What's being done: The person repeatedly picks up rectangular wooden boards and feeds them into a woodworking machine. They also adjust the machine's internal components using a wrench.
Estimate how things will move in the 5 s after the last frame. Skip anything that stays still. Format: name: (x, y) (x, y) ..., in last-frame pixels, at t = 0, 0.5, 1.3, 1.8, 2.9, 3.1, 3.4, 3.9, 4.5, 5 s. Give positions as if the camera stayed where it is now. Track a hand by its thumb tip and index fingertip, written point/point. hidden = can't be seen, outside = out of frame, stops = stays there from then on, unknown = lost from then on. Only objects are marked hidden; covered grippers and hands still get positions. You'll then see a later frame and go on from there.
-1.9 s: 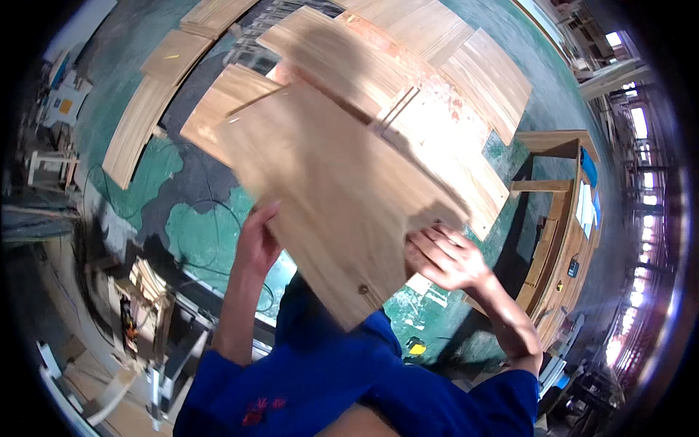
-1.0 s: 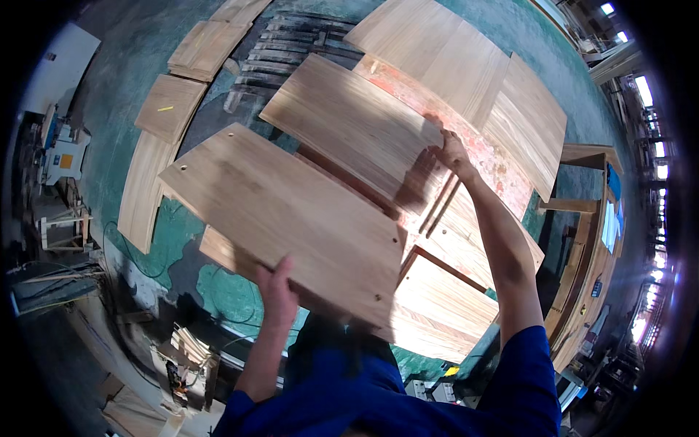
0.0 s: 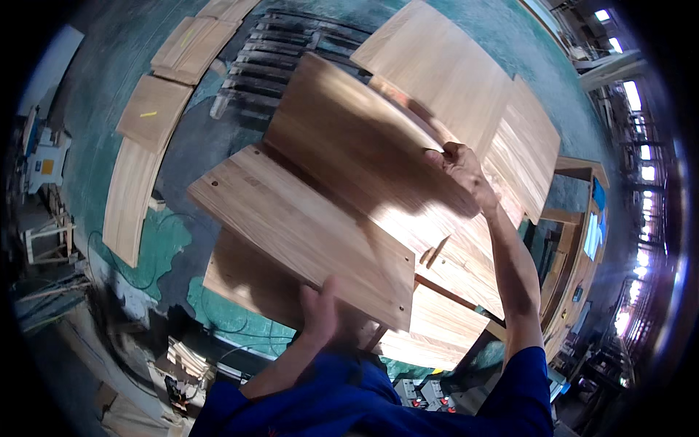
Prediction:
rectangular wooden board with drilled holes: (306, 235) (367, 168) (367, 168) hidden hidden hidden hidden hidden hidden hidden
rectangular light wooden board: (366, 137) (521, 237) (456, 423) (449, 429) outside outside outside outside stops
left hand: (334, 277)/(325, 267) (384, 259)/(380, 253) (468, 405)/(462, 396) (477, 417)/(471, 415) outside outside outside stops
right hand: (431, 157)/(441, 152) (535, 284)/(548, 295) outside outside outside outside outside outside stops

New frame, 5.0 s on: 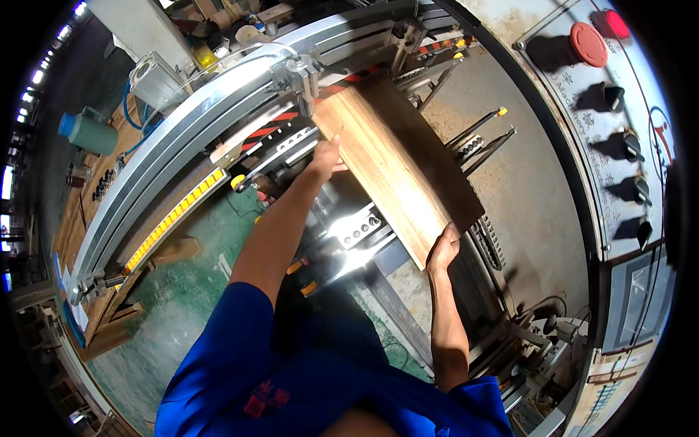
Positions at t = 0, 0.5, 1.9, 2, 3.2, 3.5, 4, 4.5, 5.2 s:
rectangular light wooden board: (401, 166) (403, 165) (411, 162) (415, 161) (415, 154) (409, 164) (345, 257) (343, 250) (371, 213)
left hand: (340, 135)/(342, 144) (265, 273)/(263, 268) (247, 334)/(246, 334) (247, 331)/(245, 331) (236, 330)/(237, 334) (230, 317)/(230, 320) (220, 263)/(224, 262) (301, 319)/(295, 304) (340, 280)/(346, 273)
right hand: (451, 227)/(451, 227) (455, 224)/(452, 230) (452, 214)/(452, 224) (456, 217)/(456, 228) (455, 225)/(452, 234) (444, 240)/(441, 244) (429, 295)/(430, 293) (412, 273)/(430, 262) (437, 282)/(431, 281)

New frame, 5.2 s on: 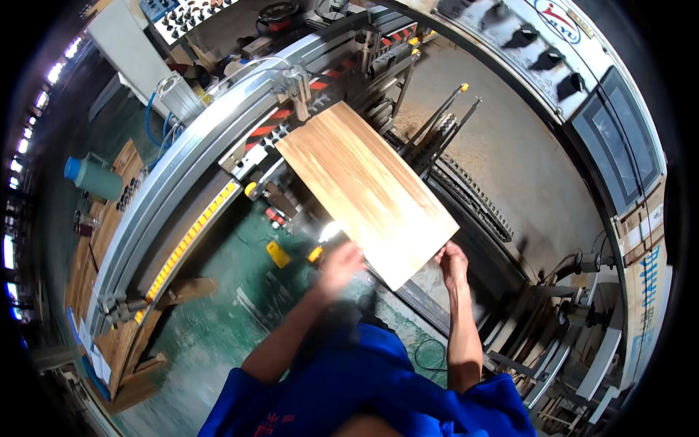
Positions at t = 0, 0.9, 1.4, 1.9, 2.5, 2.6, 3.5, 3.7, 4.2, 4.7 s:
rectangular light wooden board: (369, 191) (372, 165) (382, 152) (383, 157) (390, 157) (389, 153) (392, 143) (396, 142) (390, 145) (387, 147)
left hand: (357, 251)/(361, 247) (319, 152)/(324, 158) (330, 140)/(339, 145) (331, 141)/(340, 148) (293, 237)/(292, 243) (285, 294)/(279, 292) (269, 343)/(262, 340) (288, 367)/(281, 358) (296, 359)/(297, 364) (324, 373)/(326, 379)
right hand: (447, 242)/(442, 244) (429, 209)/(429, 213) (437, 200)/(436, 203) (437, 198)/(438, 203) (439, 199)/(445, 206) (436, 197)/(444, 206) (438, 188)/(437, 204) (441, 190)/(439, 200) (434, 190)/(430, 198) (432, 189)/(428, 194)

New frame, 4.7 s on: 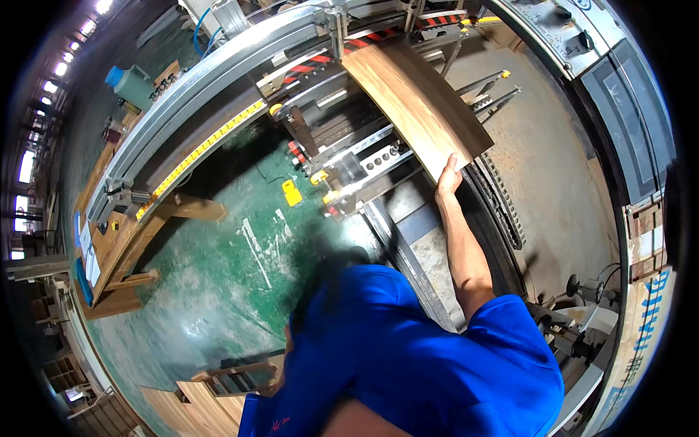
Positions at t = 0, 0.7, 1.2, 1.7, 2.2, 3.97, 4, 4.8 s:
rectangular light wooden board: (421, 106) (418, 105) (426, 111) (384, 195) (237, 396) outside stops
left hand: (298, 315)/(298, 320) (296, 322)/(297, 329) (301, 328)/(304, 329) (323, 368)/(327, 363) (274, 396)/(277, 391) outside outside outside
right hand: (454, 154)/(450, 160) (452, 151)/(445, 152) (457, 172)/(446, 169) (429, 242)/(437, 225) (232, 378)/(222, 372) outside outside outside

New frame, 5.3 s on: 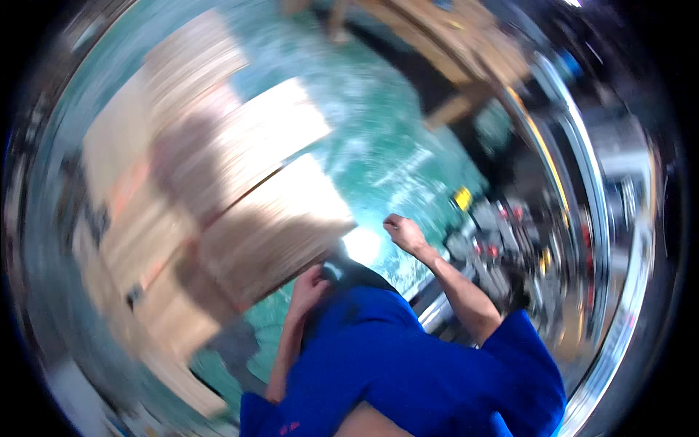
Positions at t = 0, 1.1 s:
left hand: (329, 281)/(324, 281) (466, 253)/(460, 246)
right hand: (387, 226)/(388, 224) (528, 256)/(529, 259)

